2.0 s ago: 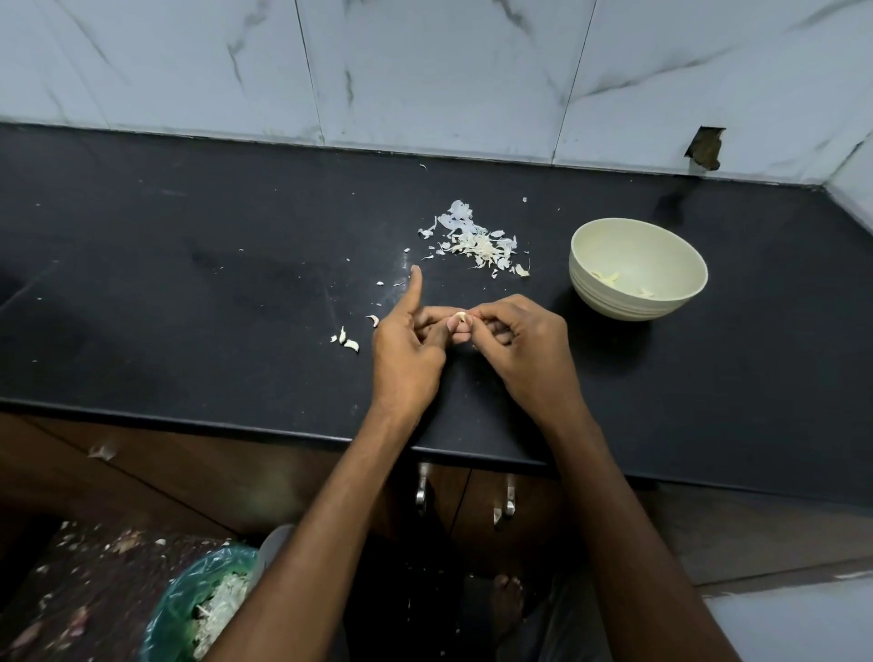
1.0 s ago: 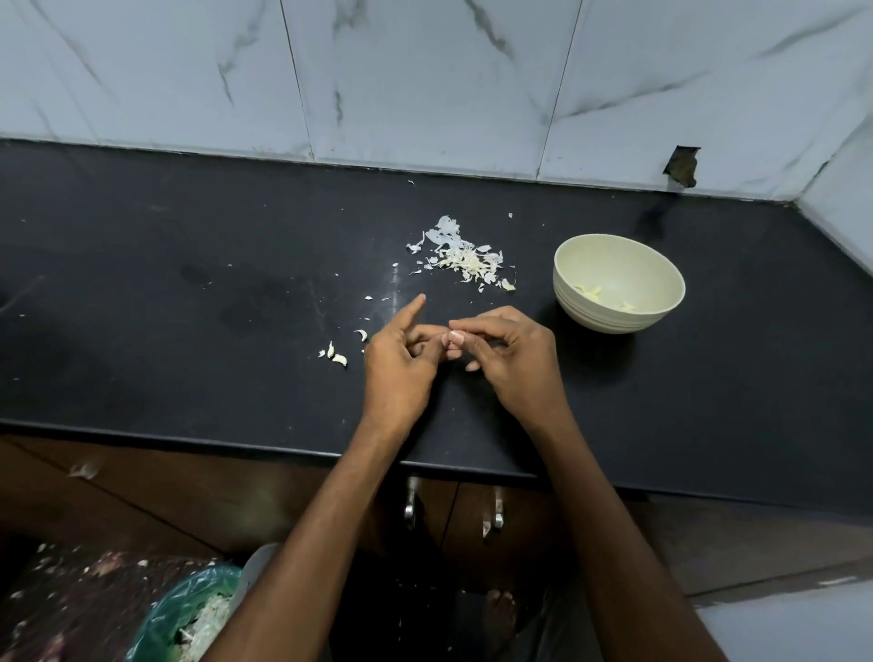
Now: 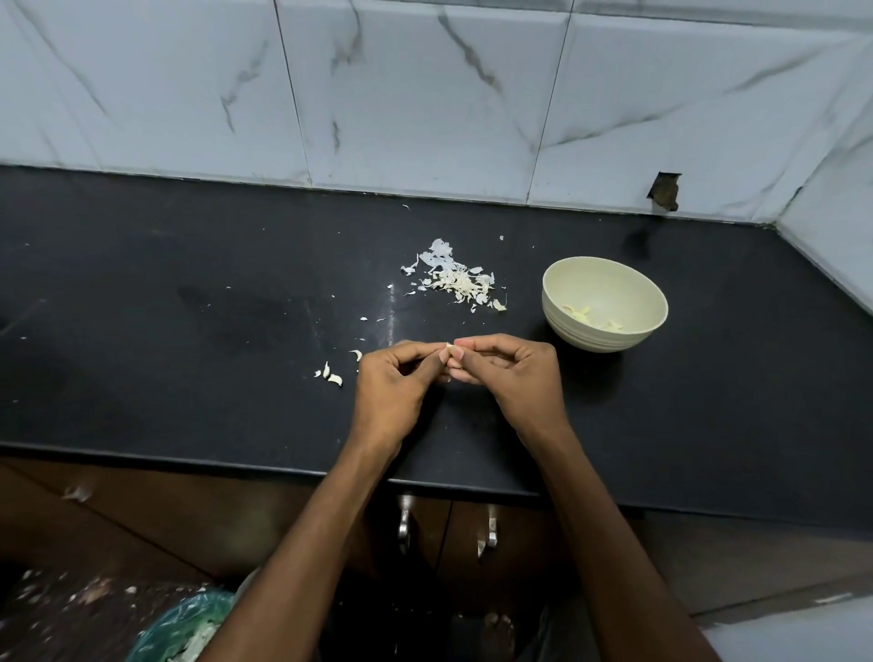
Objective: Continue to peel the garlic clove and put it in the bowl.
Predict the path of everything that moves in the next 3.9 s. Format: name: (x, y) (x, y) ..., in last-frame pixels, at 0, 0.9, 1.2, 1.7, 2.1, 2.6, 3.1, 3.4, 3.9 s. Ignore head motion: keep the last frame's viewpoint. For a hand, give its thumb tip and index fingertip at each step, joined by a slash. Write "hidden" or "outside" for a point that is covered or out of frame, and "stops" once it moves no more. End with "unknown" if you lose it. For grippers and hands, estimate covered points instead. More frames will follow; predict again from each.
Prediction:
garlic clove: (449, 348) (452, 355) (448, 358) (442, 357) (442, 348) (522, 310) (608, 288) hidden hidden
left hand: (447, 353)/(451, 347) (445, 357)/(452, 358) (443, 364)/(450, 365) (436, 366)/(444, 370) (435, 354)/(446, 355) (443, 365)/(452, 363) (456, 309)/(457, 310) (431, 303)/(462, 257) (373, 290)/(381, 250)
right hand: (457, 353)/(457, 344) (455, 363)/(456, 353) (454, 369)/(453, 359) (451, 370)/(450, 358) (456, 355)/(453, 344) (528, 322)/(513, 313) (607, 283)/(612, 282) (628, 274)/(614, 261) (450, 302)/(432, 292)

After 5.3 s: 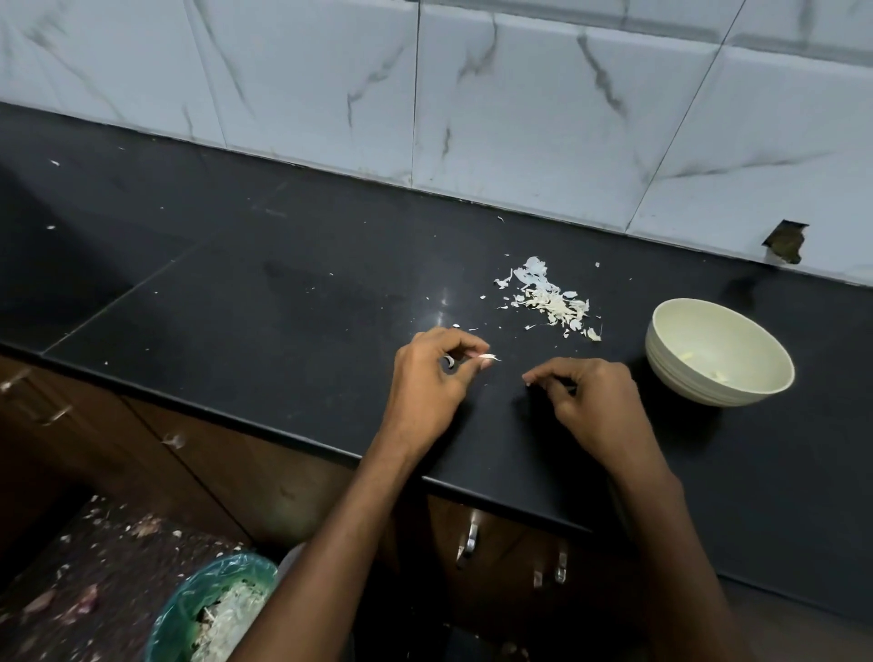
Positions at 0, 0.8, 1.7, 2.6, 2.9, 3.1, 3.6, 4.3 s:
garlic clove: (488, 358) (539, 360) (537, 355) (536, 350) (530, 347) (520, 342) (526, 348) (526, 354)
left hand: (486, 360)/(484, 352) (531, 363)/(538, 352) (527, 356)/(530, 351) (526, 355)/(530, 339) (518, 352)/(521, 340) (511, 348)/(511, 336) (519, 353)/(519, 336) (518, 359)/(521, 344)
right hand: (546, 383)/(526, 377) (554, 368)/(546, 366) (537, 359)/(531, 359) (541, 359)/(536, 351) (544, 358)/(540, 353) (563, 355)/(555, 350) (543, 362)/(535, 340) (534, 364)/(532, 359)

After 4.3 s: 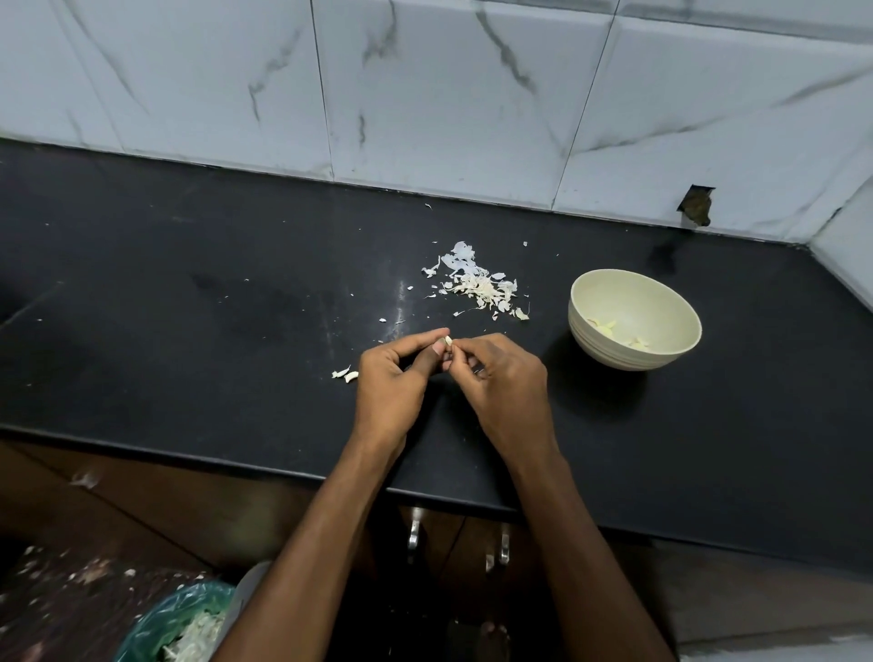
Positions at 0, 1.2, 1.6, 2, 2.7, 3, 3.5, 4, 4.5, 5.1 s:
garlic clove: (447, 341) (458, 345) (456, 347) (450, 345) (454, 345) (435, 340) (439, 330) (625, 270) hidden hidden
left hand: (440, 347)/(443, 332) (454, 347)/(456, 345) (453, 349)/(457, 344) (450, 349)/(451, 330) (450, 348)/(453, 331) (437, 345)/(438, 325) (437, 331)/(432, 329) (621, 267)/(626, 265) (505, 272)/(515, 255) (416, 349)/(429, 333)
right hand: (457, 350)/(456, 346) (459, 354)/(461, 355) (459, 351)/(464, 356) (455, 355)/(457, 355) (459, 351)/(461, 351) (481, 342)/(476, 339) (476, 343)/(479, 339) (501, 353)/(491, 364) (492, 347)/(484, 329) (466, 346)/(465, 352)

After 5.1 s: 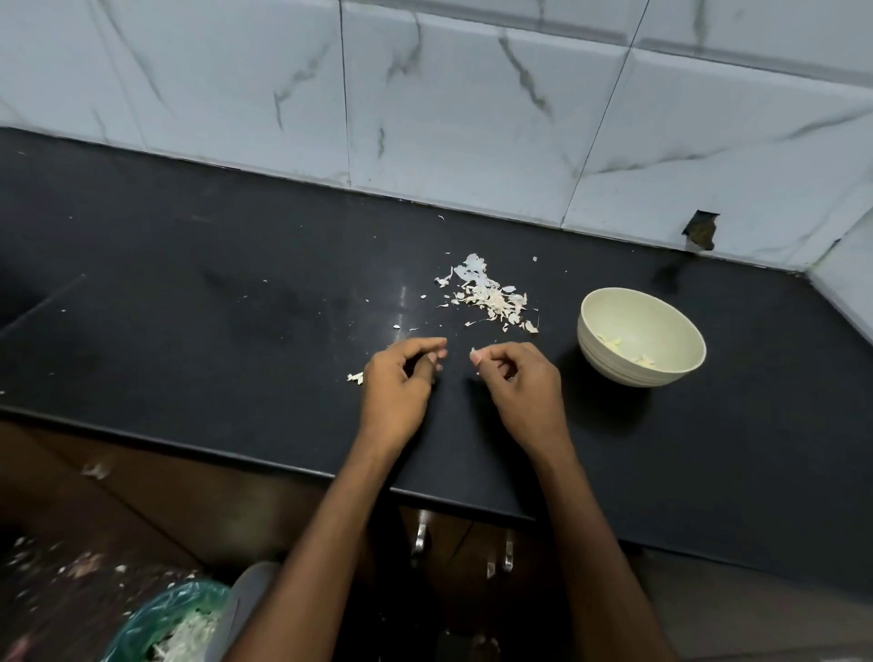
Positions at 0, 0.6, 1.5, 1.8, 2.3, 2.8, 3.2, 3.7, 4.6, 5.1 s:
garlic clove: (475, 354) (481, 351) (480, 345) (476, 344) (470, 348) (470, 347) (480, 347) (469, 347) (476, 348) (505, 336)
left hand: (430, 357)/(443, 341) (459, 346)/(460, 349) (475, 347)/(479, 341) (472, 348)/(473, 343) (466, 351)/(475, 348) (465, 352)/(470, 358) (474, 354)/(485, 355) (464, 354)/(466, 355) (468, 354)/(480, 358) (454, 344)/(459, 345)
right hand: (478, 355)/(477, 361) (490, 347)/(488, 347) (486, 352)/(483, 338) (487, 352)/(482, 337) (486, 355)/(476, 345) (481, 351)/(476, 345) (491, 352)/(482, 345) (483, 353)/(478, 340) (492, 357)/(480, 352) (514, 349)/(506, 340)

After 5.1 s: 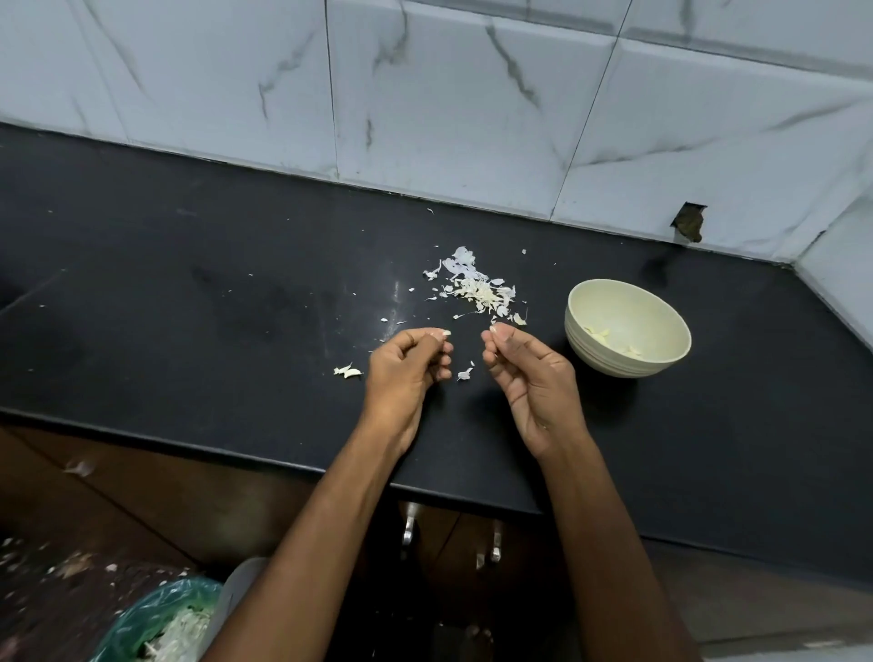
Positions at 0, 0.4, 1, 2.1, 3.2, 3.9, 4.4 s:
garlic clove: (492, 328) (486, 333) (469, 338) (466, 345) (468, 352) stops
left hand: (442, 337)/(447, 338) (464, 354)/(466, 329) (462, 344)/(469, 341) (461, 350)/(463, 348) (464, 356)/(467, 357) stops
right hand: (501, 341)/(493, 332) (495, 342)/(488, 332) (478, 348)/(475, 342) (473, 350)/(471, 346) (477, 358)/(467, 355) stops

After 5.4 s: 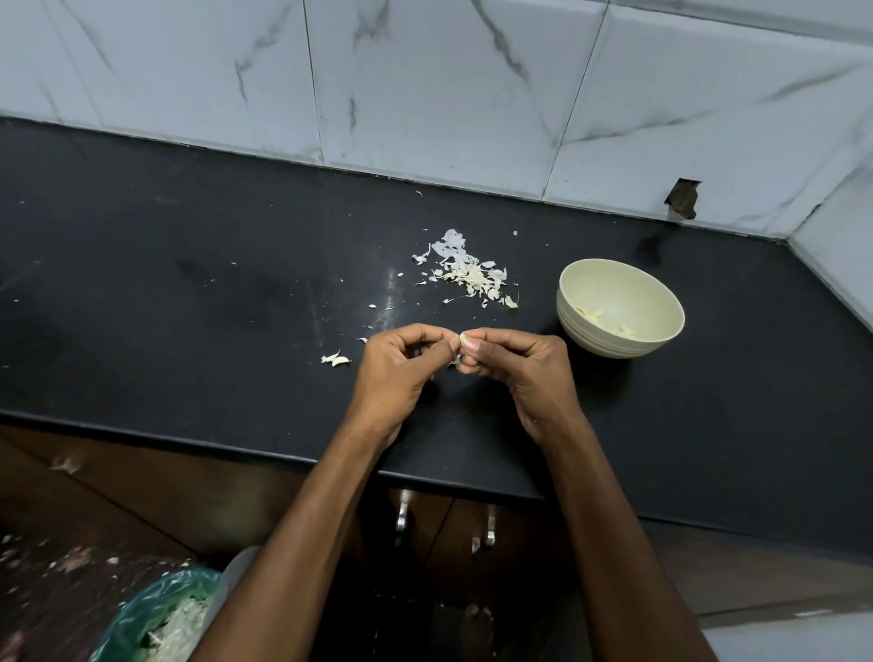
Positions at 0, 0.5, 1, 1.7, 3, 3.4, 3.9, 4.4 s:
left hand: (453, 344)/(456, 343) (454, 339)/(459, 340) (449, 337)/(454, 339) (449, 344)/(452, 346) (353, 320)/(394, 310) (297, 319)/(310, 303) (334, 344)/(331, 326) (324, 331)/(313, 329)
right hand: (468, 347)/(464, 336) (469, 346)/(467, 333) (465, 346)/(463, 333) (469, 350)/(461, 333) (438, 364)/(404, 376) (414, 281)/(397, 273) (412, 316)/(404, 317) (407, 294)/(403, 286)

